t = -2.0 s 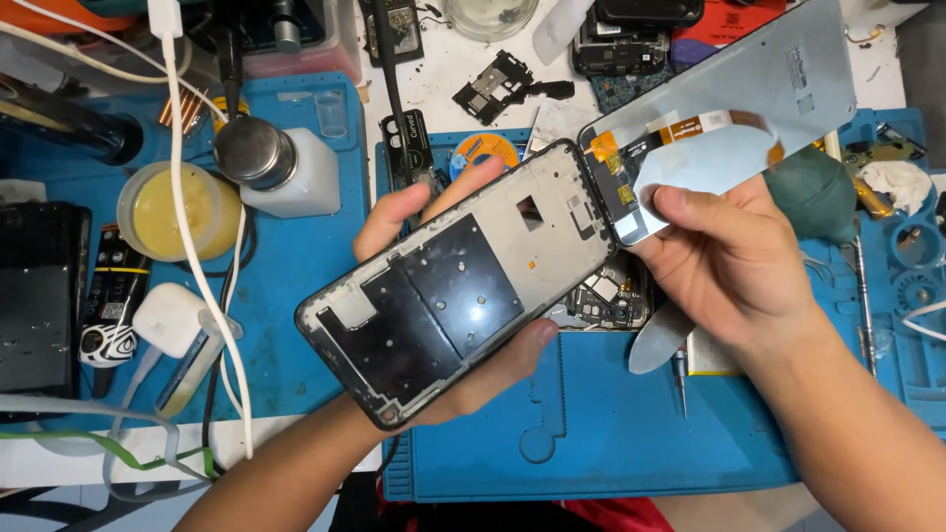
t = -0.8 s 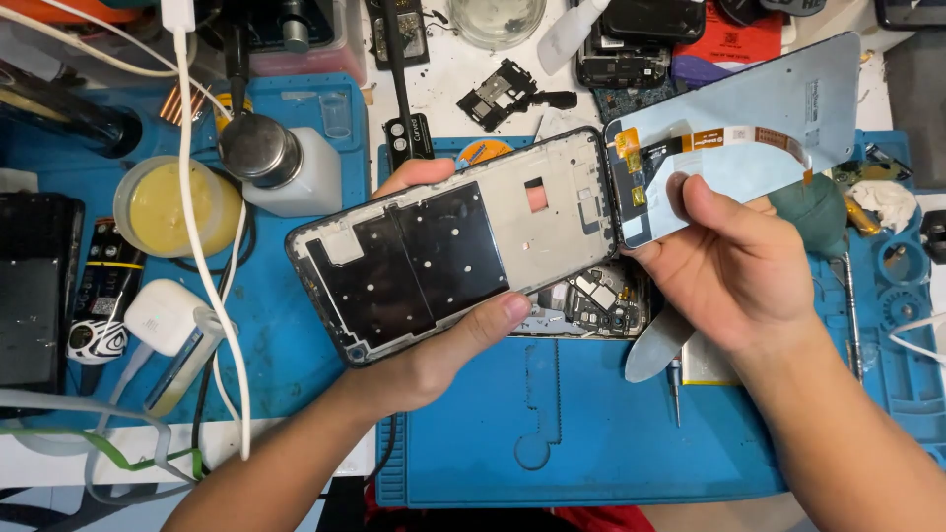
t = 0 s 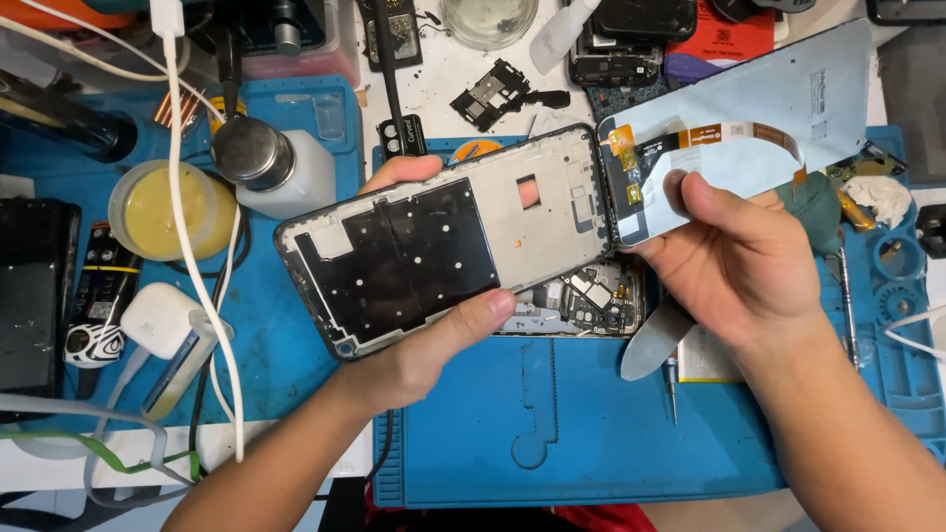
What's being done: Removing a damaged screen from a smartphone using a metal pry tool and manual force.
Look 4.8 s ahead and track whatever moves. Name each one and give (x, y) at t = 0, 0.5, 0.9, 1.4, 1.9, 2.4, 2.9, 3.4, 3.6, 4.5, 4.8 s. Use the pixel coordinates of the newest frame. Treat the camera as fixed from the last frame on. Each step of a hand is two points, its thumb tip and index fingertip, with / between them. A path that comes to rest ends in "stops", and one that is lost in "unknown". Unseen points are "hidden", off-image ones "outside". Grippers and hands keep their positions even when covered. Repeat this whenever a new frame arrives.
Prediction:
phone mid-frame with black panel: (443, 241) (442, 240) (435, 241) (360, 226) (426, 252) (439, 249) (448, 243) (447, 244) (445, 245) (404, 234) (373, 217)
phone screen panel with orange flex cable: (735, 133) (735, 131) (735, 127) (828, 86) (811, 89) (808, 92) (807, 96) (798, 93) (798, 95) (757, 111) (775, 105)
left hand: (511, 294)/(448, 171) (504, 286)/(443, 168) (497, 286)/(433, 162) (437, 279)/(455, 200) (479, 304)/(481, 219) (489, 292)/(464, 178) (494, 284)/(456, 153) (490, 284)/(451, 154) (491, 289)/(451, 157) (453, 273)/(462, 214) (433, 250)/(410, 155)
right hand: (688, 187)/(675, 171) (684, 183)/(673, 136) (687, 180)/(685, 163) (789, 133)/(777, 96) (763, 141)/(756, 84) (743, 147)/(741, 106) (735, 152)/(721, 126) (729, 152)/(716, 119) (728, 154)/(708, 125) (695, 180)/(679, 140) (711, 188)/(721, 158)

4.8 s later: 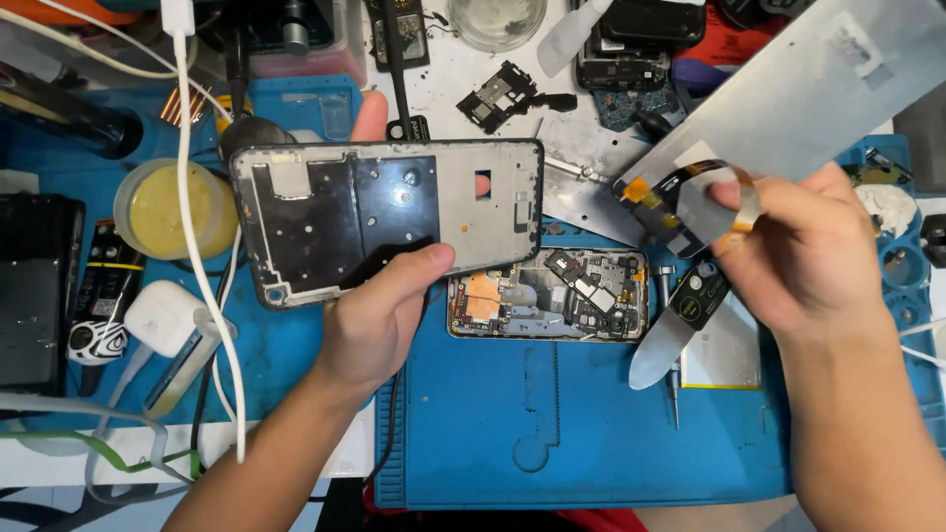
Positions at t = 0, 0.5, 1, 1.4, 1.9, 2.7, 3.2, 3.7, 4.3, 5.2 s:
phone mid-frame with black panel: (387, 219) (499, 302) (507, 320) (500, 318) (493, 326) (516, 334) (530, 379) (512, 408) stops
phone screen panel with orange flex cable: (791, 111) (798, 114) (734, 135) (639, 232) (628, 241) (642, 248) (634, 250) (626, 250) (607, 247) (576, 263)
left hand: (445, 251)/(422, 156) (520, 316)/(564, 249) (490, 271)/(583, 265) (471, 256)/(580, 277) (447, 247)/(561, 295) (537, 312)/(538, 270) (557, 344)/(543, 289) (538, 308)/(534, 286) (525, 295)/(526, 300) (515, 289)/(516, 282)
right hand: (724, 193)/(734, 163) (798, 164)/(830, 65) (768, 181)/(783, 104) (684, 235)/(667, 204) (669, 267)/(624, 200) (676, 282)/(636, 226) (667, 285)/(632, 239) (659, 286)/(618, 226) (630, 299)/(604, 225) (616, 312)/(576, 233)

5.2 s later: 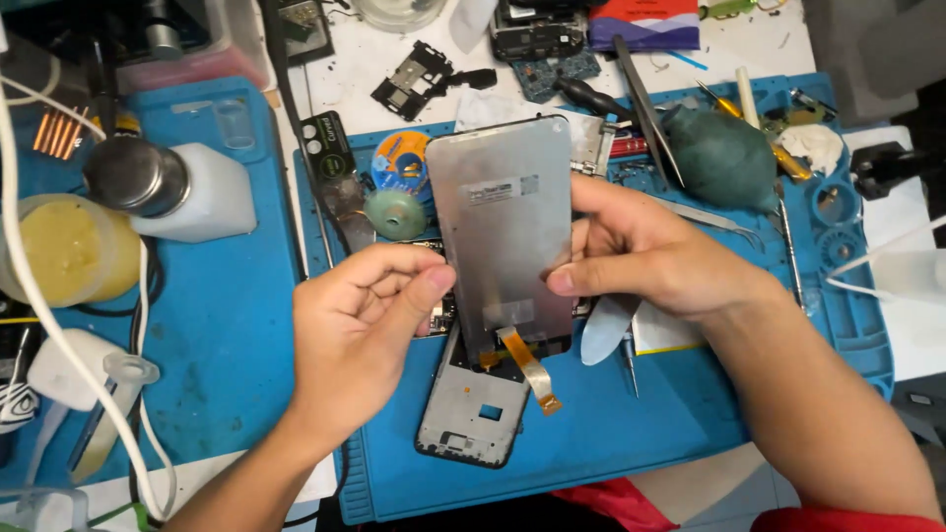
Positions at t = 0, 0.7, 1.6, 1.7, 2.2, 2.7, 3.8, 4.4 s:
phone screen panel with orange flex cable: (507, 241) (516, 248) (485, 279) (485, 281) (503, 282) (532, 261) (525, 260) (523, 258)
left hand: (446, 277)/(448, 269) (386, 262)/(403, 313) (421, 263)/(413, 274) (416, 264)/(414, 272) (355, 250)/(371, 293) (366, 251)/(384, 237) (386, 263)/(404, 254) (389, 263)/(402, 258)
right hand: (552, 287)/(505, 209) (556, 292)/(509, 206) (539, 313)/(552, 290) (538, 316)/(548, 293) (556, 284)/(571, 269) (585, 257)/(579, 247) (573, 252)/(561, 239) (573, 253)/(565, 242)

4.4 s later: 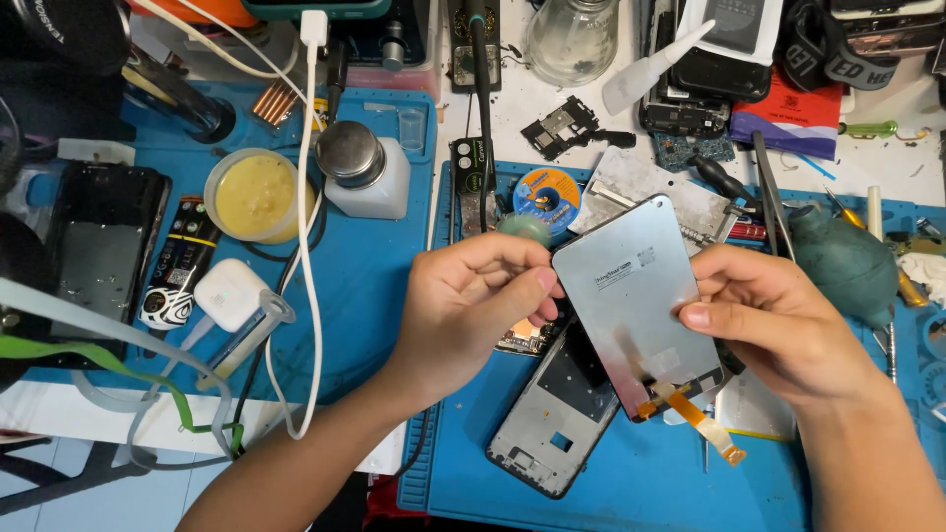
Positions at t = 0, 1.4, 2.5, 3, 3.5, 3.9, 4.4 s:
phone screen panel with orange flex cable: (637, 306) (620, 297) (619, 290) (678, 260) (677, 260) (661, 269) (620, 287)
left hand: (547, 277)/(555, 277) (532, 258)/(539, 262) (493, 241)/(497, 257) (512, 232)/(525, 232) (501, 211)/(445, 145) (504, 241)/(517, 226) (515, 244)/(453, 266)
right hand: (690, 314)/(683, 302) (665, 306)/(648, 282) (664, 304)/(653, 284) (720, 283)/(707, 251) (724, 278)/(711, 247) (709, 290)/(696, 260) (670, 319)/(685, 310)

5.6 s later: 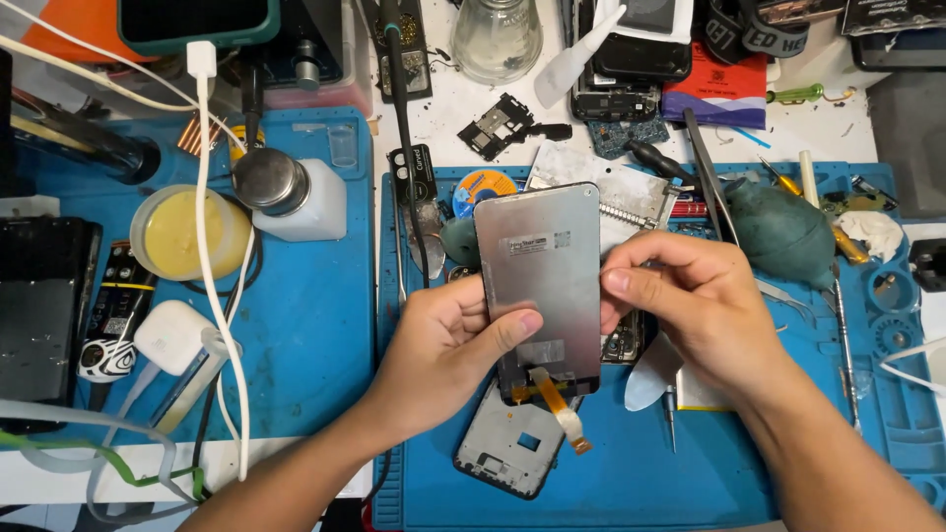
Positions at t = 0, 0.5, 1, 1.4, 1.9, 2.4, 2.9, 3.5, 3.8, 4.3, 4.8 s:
phone mid-frame with black panel: (510, 436) (510, 436) (510, 436) (510, 436) (510, 436) (510, 436) (510, 436) (550, 387) (549, 384) (577, 418) (586, 443)
phone screen panel with orange flex cable: (541, 293) (538, 292) (541, 293) (541, 293) (544, 292) (505, 258) (539, 274) (703, 160) (686, 166) (643, 178) (518, 214)
left hand: (533, 321)/(544, 281) (531, 320)/(541, 282) (533, 322)/(544, 281) (534, 322)/(544, 281) (535, 319)/(547, 283) (499, 284)/(503, 248) (529, 312)/(542, 281) (591, 420)/(535, 290) (570, 390)/(532, 273) (570, 415)/(574, 396) (566, 451)/(602, 400)
right hand: (610, 280)/(602, 287) (612, 290)/(601, 291) (619, 286)/(623, 307) (616, 276)/(616, 289) (676, 243)/(678, 284) (740, 200)/(774, 122) (644, 277)/(618, 223) (755, 184)/(743, 142) (739, 179)/(741, 138) (692, 193)/(691, 148) (556, 215)/(545, 177)

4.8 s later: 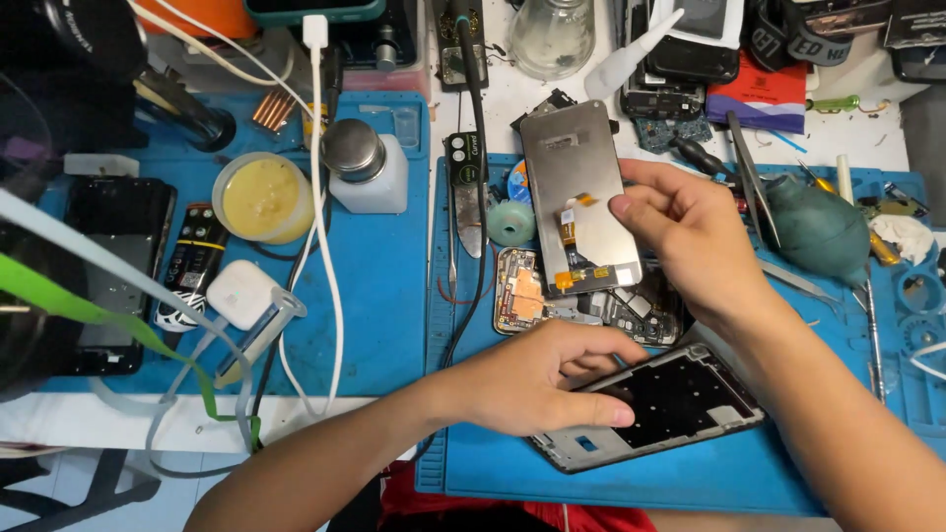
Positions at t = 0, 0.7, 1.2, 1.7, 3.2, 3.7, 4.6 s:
phone mid-frame with black panel: (647, 408) (640, 416) (630, 329) (606, 311) (583, 318) (584, 328) (601, 358)
phone screen panel with orange flex cable: (579, 199) (540, 194) (534, 175) stops
long straight metal tweezers: (751, 180) (751, 180) (751, 180) (751, 180) (754, 156) (725, 194) (833, 350)
left hand: (629, 414)/(658, 373) (622, 413)/(666, 365) (608, 326)/(615, 269) (585, 291)/(590, 246) (564, 283)/(582, 230) (591, 292)/(584, 241) (594, 308)/(579, 259)
right hand: (615, 202)/(604, 168) (577, 206)/(582, 169) (752, 203)/(742, 190) (772, 260)/(776, 246) (771, 155)/(787, 134) (745, 204)/(773, 193) (807, 369)/(850, 399)

